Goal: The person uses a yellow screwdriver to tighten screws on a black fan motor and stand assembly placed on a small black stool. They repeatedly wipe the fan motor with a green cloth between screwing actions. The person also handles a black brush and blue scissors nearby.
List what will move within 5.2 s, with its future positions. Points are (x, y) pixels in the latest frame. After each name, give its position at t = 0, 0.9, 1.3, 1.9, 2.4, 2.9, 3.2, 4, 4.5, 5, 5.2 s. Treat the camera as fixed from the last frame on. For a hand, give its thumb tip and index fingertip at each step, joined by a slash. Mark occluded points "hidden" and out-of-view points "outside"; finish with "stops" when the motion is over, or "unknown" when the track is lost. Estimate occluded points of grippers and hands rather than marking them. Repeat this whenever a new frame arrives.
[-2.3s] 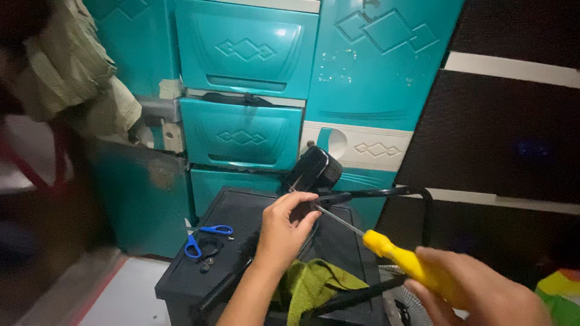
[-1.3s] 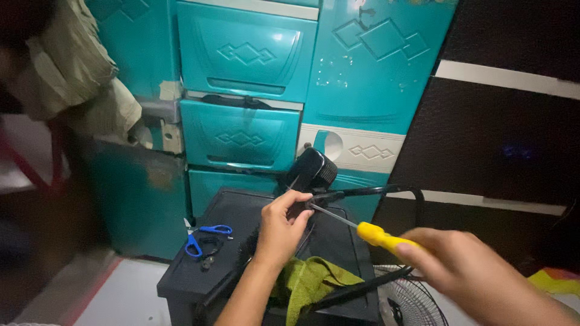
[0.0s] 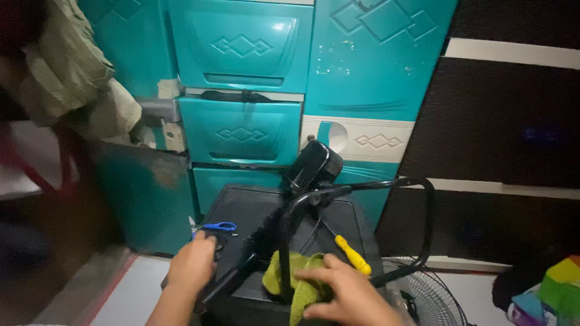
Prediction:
green cloth: (297, 279) (313, 250) (320, 241) (336, 242) (330, 247) (330, 243) (327, 250) (347, 246) stops
small black rubber foot with screw: hidden (239, 227) (287, 227) (332, 239) (332, 222) (320, 220) hidden hidden (338, 234) (336, 231) (332, 227)
left hand: (209, 264)/(211, 250) (246, 231)/(236, 217) (294, 237)/(278, 200) (332, 246)/(333, 231) (330, 229)/(329, 214) (319, 226)/(319, 214) (325, 241)/(324, 233) (331, 238)/(331, 226) (337, 239)/(336, 230) (335, 235)/(334, 226) (330, 235)/(326, 213)
right hand: (312, 303)/(306, 272) (311, 279)/(307, 259) (334, 246)/(330, 241) (340, 264)/(345, 251) (347, 236)/(350, 234) (348, 231)/(350, 234) (343, 246)/(328, 234) (349, 247)/(347, 233) (344, 246)/(341, 231) (342, 251)/(343, 230) (347, 241)/(344, 226)

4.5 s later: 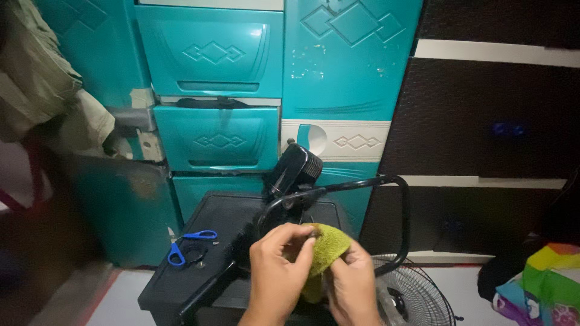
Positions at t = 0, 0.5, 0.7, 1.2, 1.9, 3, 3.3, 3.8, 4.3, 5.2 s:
green cloth: (326, 251) (325, 251) (322, 251) (317, 258) (321, 256) (316, 254) (332, 246) (327, 256) (321, 251) (328, 257)
left hand: (312, 241)/(311, 232) (310, 237)/(309, 227) (305, 236)/(301, 214) (311, 245)/(313, 231) (309, 246)/(309, 237) (310, 234)/(314, 238) (319, 242)/(324, 240) (321, 248)/(321, 249) (313, 233)/(317, 233) (315, 237)/(315, 231)
right hand: (323, 247)/(320, 232) (321, 252)/(322, 230) (325, 241)/(323, 227) (328, 244)/(319, 238) (326, 251)/(321, 232) (327, 247)/(321, 231) (333, 233)/(329, 226) (329, 242)/(325, 237) (331, 236)/(324, 228) (345, 226)/(333, 221)

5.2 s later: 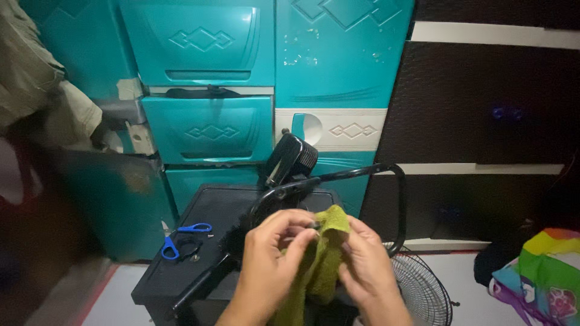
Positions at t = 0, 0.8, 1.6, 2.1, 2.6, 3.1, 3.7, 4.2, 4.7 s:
green cloth: (323, 251) (315, 249) (307, 256) (312, 253) (316, 257) (321, 255) (319, 256) (304, 256) (286, 281)
small black rubber foot with screw: (315, 225) (314, 219) hidden hidden (315, 225) (316, 226) (318, 228) (307, 220) (277, 211)
left hand: (309, 232)/(308, 225) (306, 226)/(309, 215) (308, 226)/(312, 211) (308, 230)/(316, 223) (312, 235)/(314, 219) (314, 239)/(314, 230) (318, 233)/(315, 221) (301, 226)/(306, 213) (274, 218)/(274, 210)
right hand: (340, 219)/(328, 215) (340, 219)/(325, 219) (322, 238)/(322, 222) (324, 231)/(319, 219) (328, 227)/(316, 224) (337, 229)/(330, 229) (338, 224)/(327, 223) (314, 235)/(313, 230) (300, 282)/(301, 234)

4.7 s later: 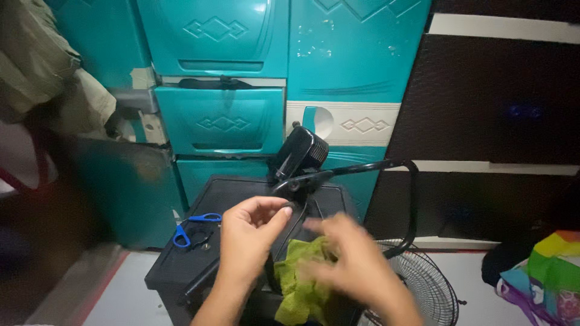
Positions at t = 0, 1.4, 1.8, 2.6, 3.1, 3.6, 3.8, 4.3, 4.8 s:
yellow screwdriver: hidden (370, 239) (364, 242) (385, 239) (407, 246) (399, 260) (373, 278) (333, 228) (315, 222)
green cloth: (301, 276) (273, 244) stops
black fan motor and tubular stand: (304, 173) (304, 173) (304, 173) (305, 172) (311, 175) (311, 181) (307, 185) (305, 172) (294, 172)
small black rubber foot with screw: (289, 206) (323, 223) (327, 229) hidden hidden hidden hidden (297, 203) (285, 201)
left hand: (287, 212)/(286, 205) (315, 229)/(319, 214) (311, 237)/(322, 216) (253, 242)/(270, 265) (260, 198)/(269, 208) (278, 194)/(280, 179) (255, 186)/(249, 163) (274, 203)/(283, 193) (254, 196)/(265, 181)
right hand: (310, 277)/(312, 229) (335, 233)/(335, 228) (332, 235)/(330, 227) (367, 231)/(373, 225) (389, 245)/(391, 244) (378, 257)/(376, 261) (353, 278)/(357, 278) (303, 204)/(299, 200) (290, 203)/(286, 199)

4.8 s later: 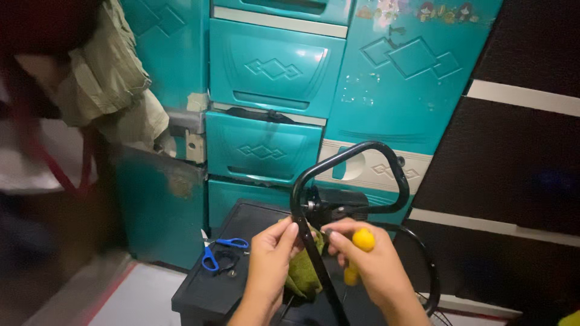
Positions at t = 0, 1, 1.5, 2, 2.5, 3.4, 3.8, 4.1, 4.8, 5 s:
yellow screwdriver: (355, 260) (339, 247) (397, 240) (429, 235) (414, 239) (411, 235) (393, 248) (387, 240) (388, 226) (387, 217)
small black rubber foot with screw: (327, 235) (302, 221) stops
left hand: (297, 225)/(308, 212) (307, 227)/(304, 209) (307, 223)/(304, 206) (307, 225)/(302, 206) (308, 226)/(305, 207) (306, 227)/(303, 208) (308, 227)/(304, 209) (311, 228)/(304, 204) (308, 225)/(305, 210) (308, 224)/(304, 210)
right hand: (333, 238)/(327, 232) (310, 219)/(311, 218) (409, 226)/(408, 199) (494, 239)/(516, 218) (465, 249)/(495, 231) (459, 250)/(488, 228) (416, 278)/(422, 250) (394, 279)/(377, 226) (423, 261)/(418, 221) (417, 255)/(407, 201)

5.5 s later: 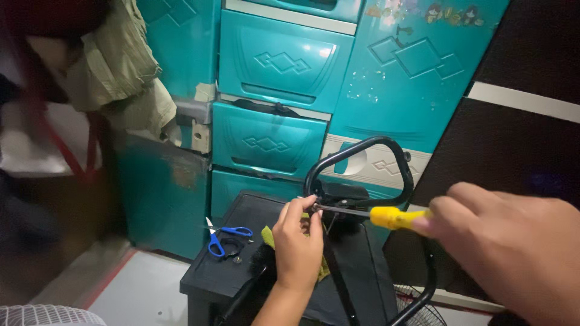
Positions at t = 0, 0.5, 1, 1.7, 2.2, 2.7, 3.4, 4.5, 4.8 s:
yellow screwdriver: (397, 218) (395, 229) (400, 224) (397, 207) (425, 239) (437, 233) (436, 238) (452, 235) (452, 224)
small black rubber foot with screw: (314, 207) (314, 205) (314, 208) (319, 208) (334, 214) (336, 217) (337, 215) (341, 217) (342, 223)
left hand: (316, 211)/(314, 198) (301, 203)/(314, 199) (302, 201)/(308, 198) (308, 200)/(315, 198) (303, 195)/(341, 207) (320, 200)/(343, 209) (318, 201)/(341, 208) (328, 213)/(342, 211) (337, 217)/(344, 215)
right hand: (424, 244)/(434, 224) (441, 274)/(418, 229) (435, 262)/(436, 222) (420, 234)/(426, 200) (481, 281)/(440, 232) (483, 261)/(476, 230) (460, 232)/(486, 255) (494, 264)/(501, 231) (493, 244)/(487, 212)

